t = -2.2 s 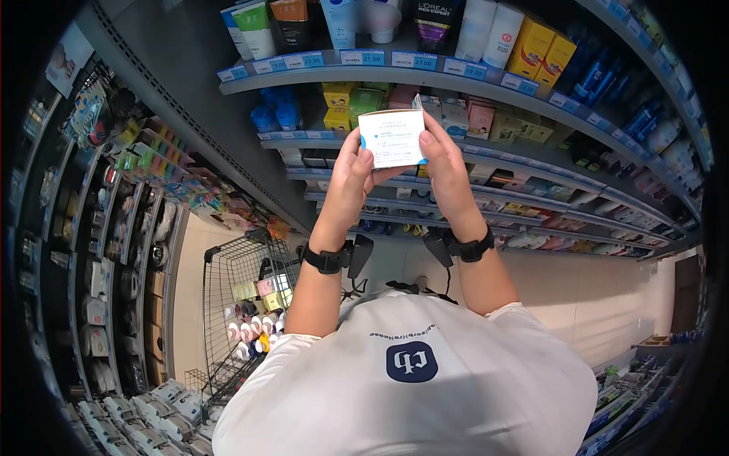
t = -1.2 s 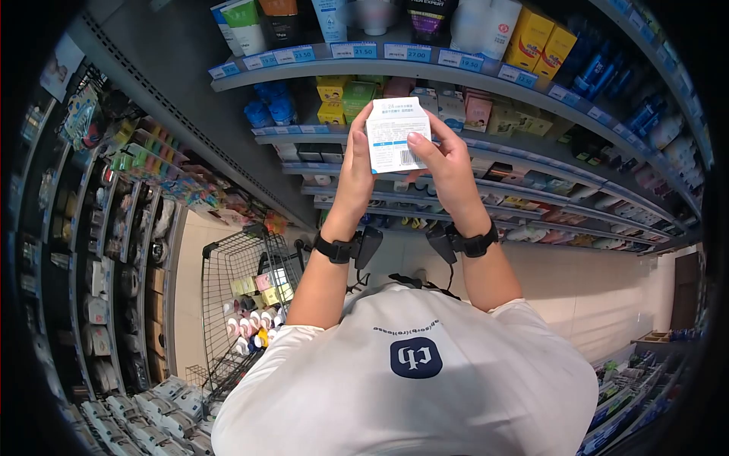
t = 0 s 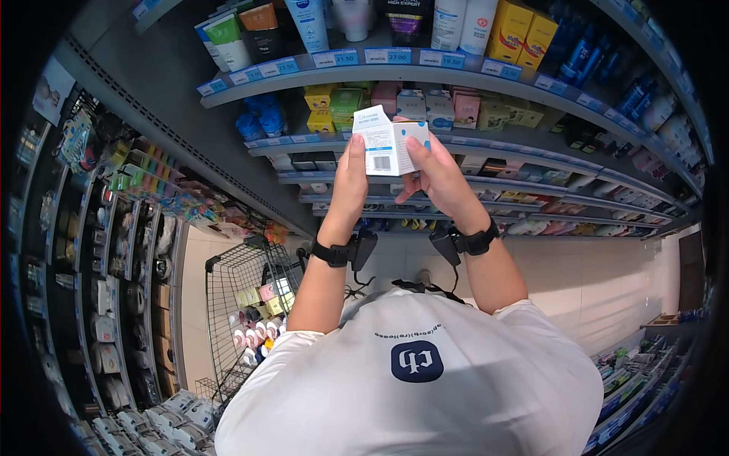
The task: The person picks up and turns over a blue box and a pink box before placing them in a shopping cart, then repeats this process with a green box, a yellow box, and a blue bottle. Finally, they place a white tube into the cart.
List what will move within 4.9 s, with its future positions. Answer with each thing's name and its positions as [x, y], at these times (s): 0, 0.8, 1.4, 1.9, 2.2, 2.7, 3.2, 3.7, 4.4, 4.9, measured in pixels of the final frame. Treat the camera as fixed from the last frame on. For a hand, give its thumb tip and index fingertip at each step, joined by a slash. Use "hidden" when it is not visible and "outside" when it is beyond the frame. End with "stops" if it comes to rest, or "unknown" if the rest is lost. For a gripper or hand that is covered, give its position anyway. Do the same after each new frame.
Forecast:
white and blue box: [391, 145] [397, 152] [394, 151] [384, 150] [383, 148] [381, 145] [381, 146] [392, 153] [399, 152] [397, 160]
left hand: [355, 135]/[377, 123] [365, 134]/[366, 116] [364, 134]/[363, 117] [351, 134]/[359, 119] [349, 134]/[356, 119] [344, 133]/[351, 118] [346, 135]/[353, 119] [357, 138]/[358, 119] [399, 172]/[379, 131] [366, 137]/[387, 144]
right hand: [410, 140]/[395, 126] [419, 131]/[403, 122] [417, 130]/[400, 124] [414, 134]/[398, 123] [412, 135]/[398, 123] [407, 133]/[395, 124] [408, 136]/[396, 125] [403, 143]/[397, 123] [410, 171]/[414, 127] [424, 135]/[405, 157]

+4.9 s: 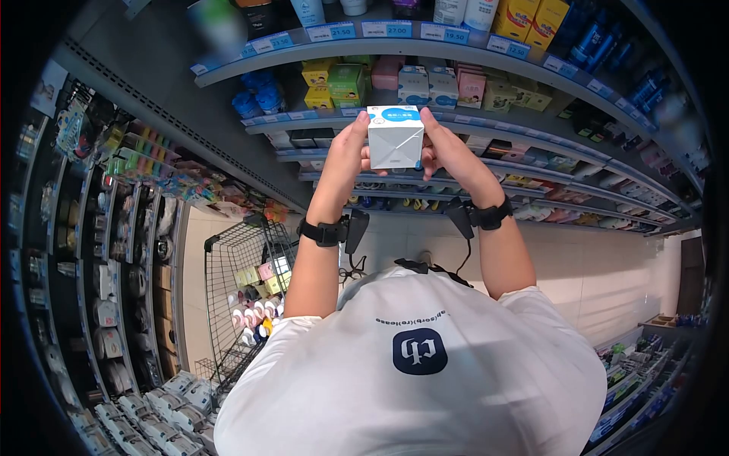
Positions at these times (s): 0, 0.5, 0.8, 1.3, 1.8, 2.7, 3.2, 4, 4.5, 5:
white and blue box: [395, 137] [400, 137] [395, 136] [295, 196] [233, 269] [232, 266] [238, 265] stops
left hand: [361, 111]/[384, 120] [363, 108]/[392, 133] [371, 130]/[379, 128] [311, 209]/[261, 179] [242, 271]/[225, 272] [241, 266]/[241, 268] [247, 267]/[246, 270] [259, 285]/[259, 282] [291, 277]/[295, 273] [334, 244]/[337, 242]
right hand: [424, 111]/[404, 134] [427, 107]/[408, 137] [421, 111]/[397, 130] [318, 200]/[301, 159] [238, 267]/[229, 251] [231, 263]/[235, 263] [237, 263]/[240, 260] [250, 258]/[245, 253] [347, 221]/[348, 212] [448, 230]/[447, 221]

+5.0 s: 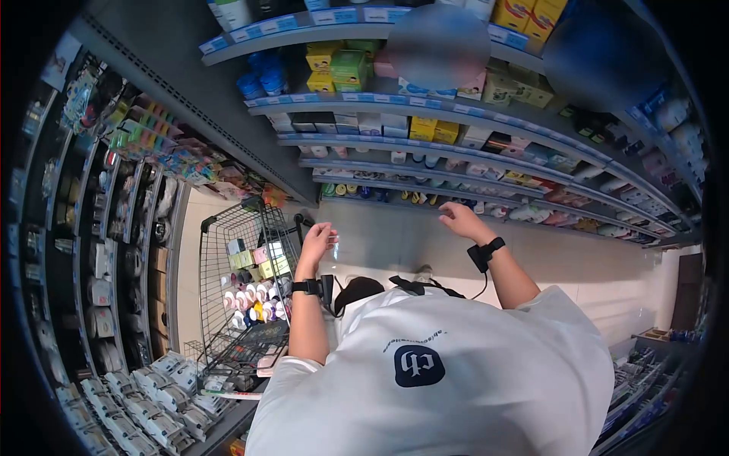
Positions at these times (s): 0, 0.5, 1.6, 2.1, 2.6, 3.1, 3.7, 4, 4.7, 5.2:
green box: [350, 64] [350, 64] [350, 69] [346, 88] [330, 64] [311, 90] [293, 116] [291, 113] [296, 108] [301, 104]
left hand: [328, 225]/[331, 224] [350, 167]/[352, 166] [340, 80]/[336, 75] [331, 88]/[323, 80] [305, 58]/[303, 52] [294, 98]/[283, 75] [272, 123]/[266, 101] [269, 116]/[268, 98] [273, 112]/[268, 94] [273, 111]/[269, 93]
right hand: [442, 218]/[442, 210] [448, 203]/[449, 197] [351, 82]/[364, 53] [351, 80]/[358, 65] [350, 61]/[341, 32] [318, 102]/[321, 60] [299, 127]/[290, 89] [298, 125]/[290, 83] [303, 123]/[300, 77] [311, 93]/[304, 75]

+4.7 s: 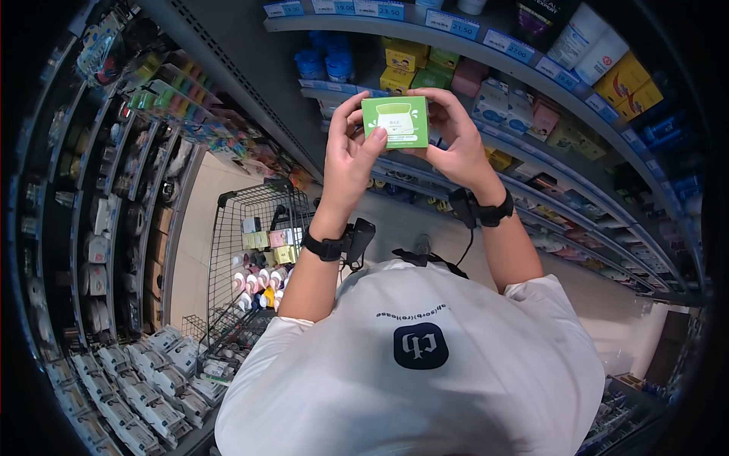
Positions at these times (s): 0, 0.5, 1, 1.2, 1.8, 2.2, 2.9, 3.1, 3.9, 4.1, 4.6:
green box: [395, 122] [403, 121] [393, 121] [385, 121] [397, 126] [394, 120] [401, 120] [406, 129] [416, 130] [429, 148] [419, 125]
left hand: [383, 129]/[369, 97] [382, 127]/[370, 96] [402, 138]/[376, 95] [374, 125]/[375, 102] [377, 125]/[370, 103] [379, 119]/[372, 102] [381, 120]/[384, 108] [372, 114]/[395, 114] [412, 136]/[405, 126] [419, 161]/[412, 120] [398, 130]/[389, 123]
right hand: [406, 146]/[416, 91] [434, 121]/[419, 89] [422, 124]/[422, 86] [413, 123]/[416, 89] [425, 120]/[412, 94] [422, 119]/[426, 88] [432, 119]/[416, 100] [435, 111]/[414, 109] [426, 139]/[429, 107] [429, 136]/[424, 106] [446, 122]/[433, 101]

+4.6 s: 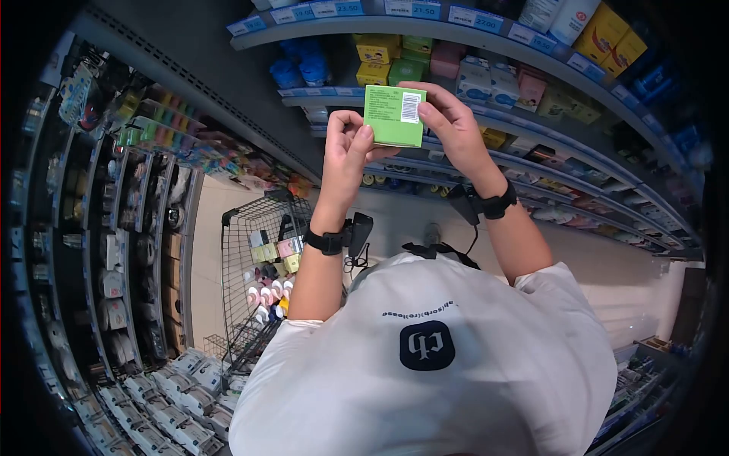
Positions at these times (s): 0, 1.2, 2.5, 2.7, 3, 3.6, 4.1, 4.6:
green box: [394, 116] [379, 116] [252, 250] [252, 249] [264, 235] stops
left hand: [371, 126]/[364, 120] [355, 128]/[359, 109] [249, 255]/[257, 247] [250, 252]/[262, 251] [268, 238]/[272, 239] [271, 243]/[273, 244] [274, 269]/[275, 269] [289, 258]/[292, 258]
right hand: [419, 108]/[404, 89] [413, 95]/[390, 83] [244, 251]/[243, 232] [248, 246]/[255, 244] [260, 234]/[265, 232] [270, 231]/[269, 226] [266, 231]/[266, 232] [348, 186]/[351, 176]

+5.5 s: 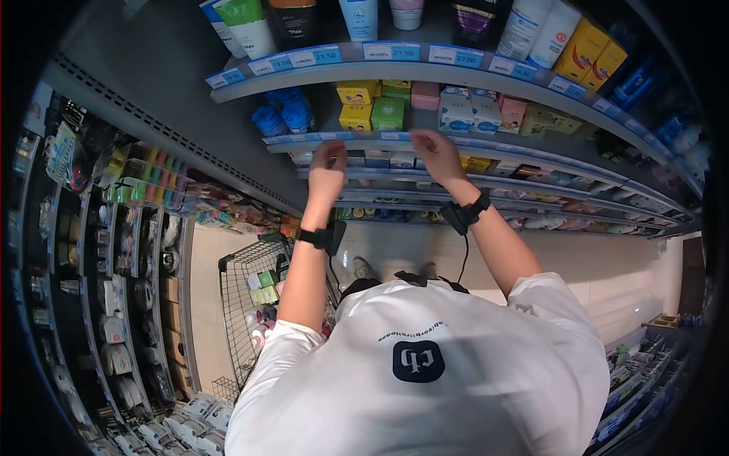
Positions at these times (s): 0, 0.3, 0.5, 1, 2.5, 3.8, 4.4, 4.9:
yellow box: [355, 92] [355, 92] [357, 95] [374, 135] [398, 219] [415, 225] stops
left hand: [343, 151]/[342, 143] [344, 96]/[338, 81] [355, 100]/[349, 85] [380, 162]/[349, 132] [359, 227]/[362, 209] [384, 236]/[386, 206] stops
right hand: [414, 144]/[412, 132] [377, 102]/[375, 82] [372, 107]/[372, 86] [386, 160]/[402, 122] [410, 258]/[414, 200] [445, 219]/[423, 194] stops

